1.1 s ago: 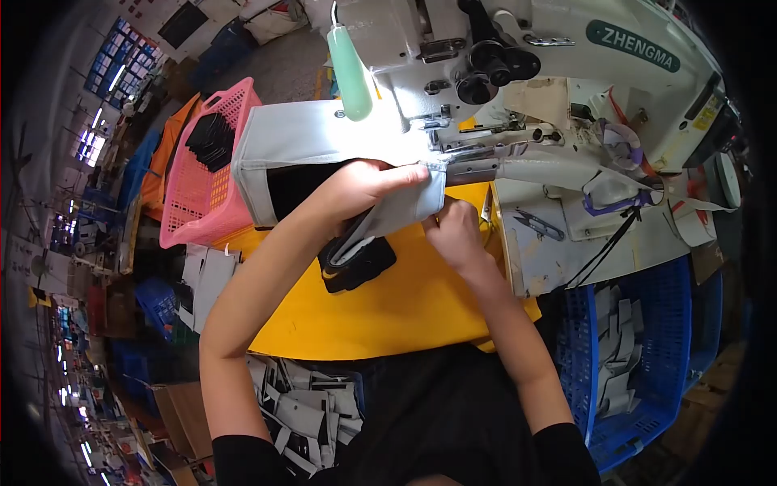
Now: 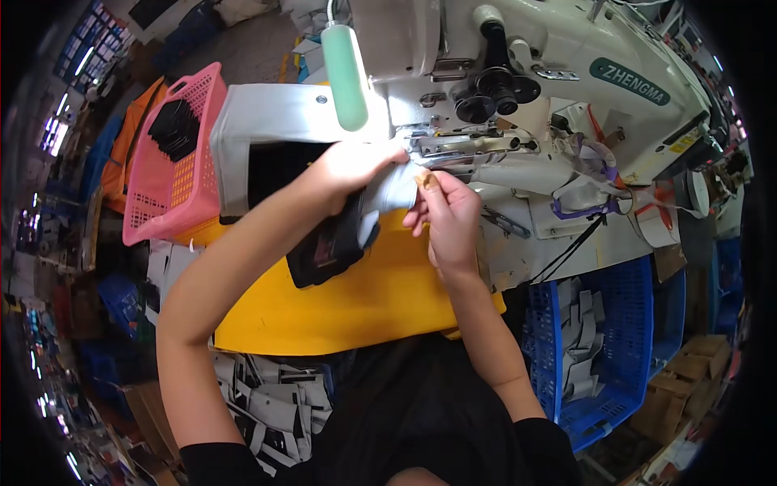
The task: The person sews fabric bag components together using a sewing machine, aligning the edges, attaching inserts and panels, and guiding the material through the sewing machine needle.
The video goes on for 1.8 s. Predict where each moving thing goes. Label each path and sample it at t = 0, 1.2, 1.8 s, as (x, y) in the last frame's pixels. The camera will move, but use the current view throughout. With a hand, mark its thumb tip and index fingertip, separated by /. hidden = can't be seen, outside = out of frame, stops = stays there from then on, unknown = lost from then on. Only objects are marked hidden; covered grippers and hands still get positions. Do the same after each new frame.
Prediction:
left hand: (409, 158)/(398, 163) (316, 155)/(325, 144) (339, 206)/(380, 181)
right hand: (421, 177)/(409, 191) (391, 205)/(393, 220) (385, 202)/(389, 220)

